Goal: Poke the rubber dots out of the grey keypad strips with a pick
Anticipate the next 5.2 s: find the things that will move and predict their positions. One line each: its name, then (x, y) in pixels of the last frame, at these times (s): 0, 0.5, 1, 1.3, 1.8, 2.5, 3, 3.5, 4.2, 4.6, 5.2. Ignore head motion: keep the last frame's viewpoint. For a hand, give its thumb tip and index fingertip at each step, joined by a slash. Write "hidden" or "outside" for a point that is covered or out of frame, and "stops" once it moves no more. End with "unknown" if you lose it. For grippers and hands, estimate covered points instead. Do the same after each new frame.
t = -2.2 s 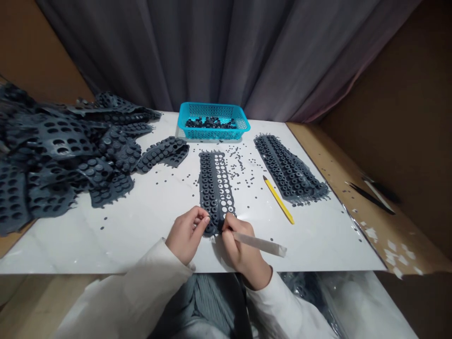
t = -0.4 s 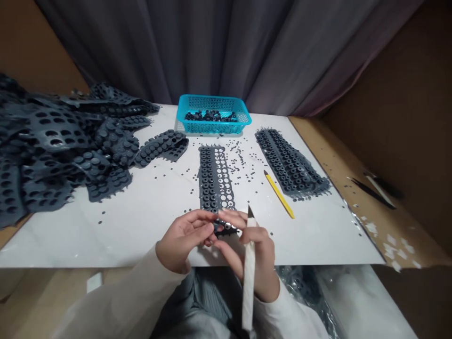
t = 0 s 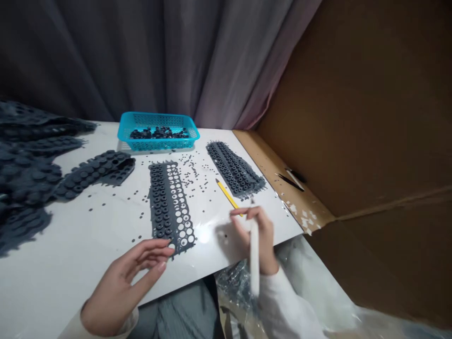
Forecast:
white tape-wrapped pick: (254, 245) (278, 165) (290, 196) (217, 224) (205, 219) (206, 223) (206, 223) (206, 218) (204, 223) (204, 224) (202, 207)
small dark rubber cap: (211, 204) (237, 175) (256, 154) stops
left hand: (166, 258)/(166, 246) (165, 256)/(170, 246) (153, 252)/(159, 247) (163, 242)/(168, 234) (170, 240)/(170, 234) (169, 237)/(168, 239) (150, 221)/(144, 225) (155, 219)/(148, 219) (169, 232)/(168, 235) (154, 212)/(147, 216) (156, 214)/(158, 214)
right hand: (235, 216)/(248, 220) (273, 163)/(281, 160) (252, 179)/(238, 180) (190, 220)/(191, 236) (183, 217)/(187, 234) (184, 220)/(187, 236) (183, 221)/(187, 235) (183, 214)/(186, 230) (183, 217)/(186, 230) (181, 218)/(186, 231) (180, 205)/(184, 220)

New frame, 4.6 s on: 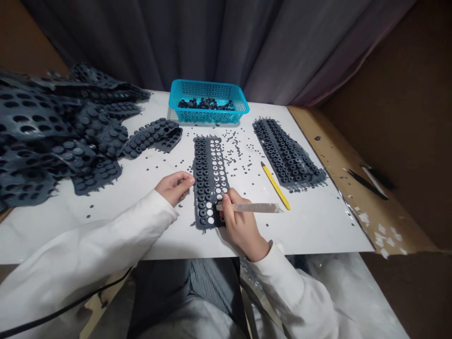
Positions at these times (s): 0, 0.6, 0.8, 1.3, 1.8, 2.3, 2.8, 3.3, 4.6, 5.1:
white tape-wrapped pick: (249, 207) (248, 189) (246, 188) (243, 197) (244, 199) (259, 196) (257, 195) (255, 196) (270, 202) (271, 209)
handful of dark rubber caps: hidden hidden hidden hidden (187, 188) (193, 181) (199, 183) (197, 182) (210, 192) (207, 195)
left hand: (199, 183)/(191, 185) (200, 185)/(201, 186) (205, 200)/(206, 196) (207, 198)/(206, 200) (206, 189)/(202, 190) (200, 175)/(192, 177) (202, 179)/(207, 178) (206, 175)/(207, 176) (225, 179)/(220, 191) (222, 184)/(217, 194)
right hand: (225, 195)/(227, 209) (224, 182)/(226, 197) (224, 182)/(225, 198) (221, 187)/(224, 199) (221, 187)/(225, 198) (229, 182)/(229, 199) (229, 182)/(227, 197) (228, 183)/(228, 198) (233, 191)/(234, 195) (228, 195)/(231, 198)

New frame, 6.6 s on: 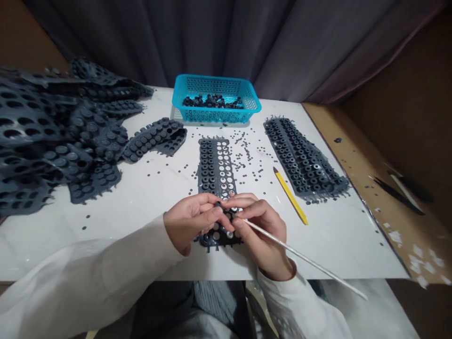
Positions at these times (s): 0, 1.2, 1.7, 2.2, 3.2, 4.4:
white tape-wrapped pick: (298, 254) (295, 261) (297, 261) (296, 265) (286, 223) (248, 177)
left hand: (234, 207)/(223, 208) (229, 209)/(224, 210) (230, 212)/(225, 211) (230, 209)/(225, 209) (216, 165)/(216, 161) (213, 202)/(214, 200)
right hand: (234, 219)/(239, 221) (234, 217)/(238, 222) (233, 218)/(237, 223) (233, 218)/(235, 222) (238, 196)/(242, 208) (221, 179)/(224, 197)

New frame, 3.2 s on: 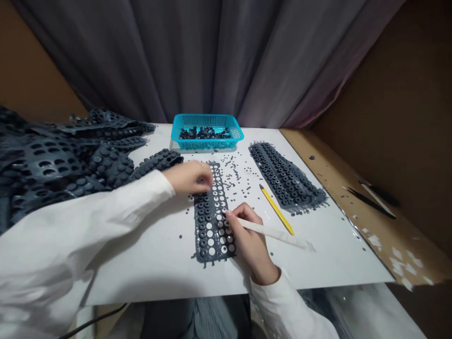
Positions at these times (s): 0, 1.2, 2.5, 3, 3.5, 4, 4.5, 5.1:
white tape-wrapped pick: (268, 232) (235, 194) (238, 193) (236, 194) (227, 200) (230, 200) (231, 201) (254, 207)
left hand: (209, 186)/(208, 183) (208, 219)/(209, 218) (208, 220)/(210, 217) (209, 218)/(210, 217) (206, 216)/(207, 219) (205, 210)/(205, 213) (201, 199)/(198, 202) (200, 205)/(204, 200)
right hand: (228, 211)/(232, 221) (213, 198)/(217, 213) (214, 198)/(219, 213) (214, 198)/(218, 214) (210, 200)/(212, 214) (212, 201)/(215, 215) (212, 201)/(218, 214) (216, 196)/(219, 199)

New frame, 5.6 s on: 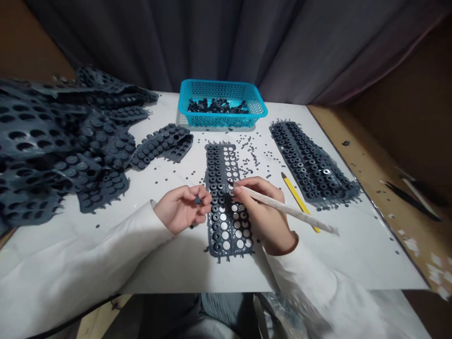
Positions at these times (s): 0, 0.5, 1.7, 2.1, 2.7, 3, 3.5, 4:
white tape-wrapped pick: (282, 207) (278, 191) (268, 204) (267, 203) (271, 191) (268, 191) (266, 193) (265, 196)
handful of dark rubber caps: (198, 200) hidden hidden (200, 187) (205, 179) hidden hidden hidden
left hand: (198, 200)/(198, 199) (207, 197)/(208, 199) (224, 199)/(222, 204) (218, 185)/(213, 189) (213, 172)/(216, 176) (218, 176)/(223, 178) (220, 195)/(219, 189) (222, 192)/(219, 194)
right hand: (236, 189)/(237, 188) (237, 184)/(245, 198) (233, 189)/(239, 203) (233, 189)/(241, 203) (234, 179)/(239, 194) stops

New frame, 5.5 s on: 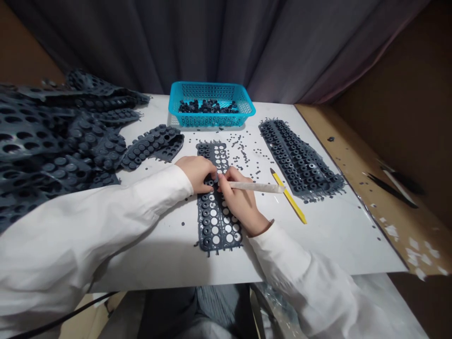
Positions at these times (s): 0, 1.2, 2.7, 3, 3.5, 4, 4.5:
white tape-wrapped pick: (251, 186) (305, 167) (243, 169) (242, 167) stops
left hand: (211, 188)/(212, 181) (194, 156)/(192, 155) (211, 180)/(210, 180) (205, 153)/(200, 156) (194, 157)/(202, 155) (213, 175)/(206, 169) (211, 171)/(209, 172)
right hand: (220, 175)/(225, 186) (232, 155)/(241, 171) (217, 163)/(225, 177) (217, 163)/(225, 176) (218, 158)/(223, 170) stops

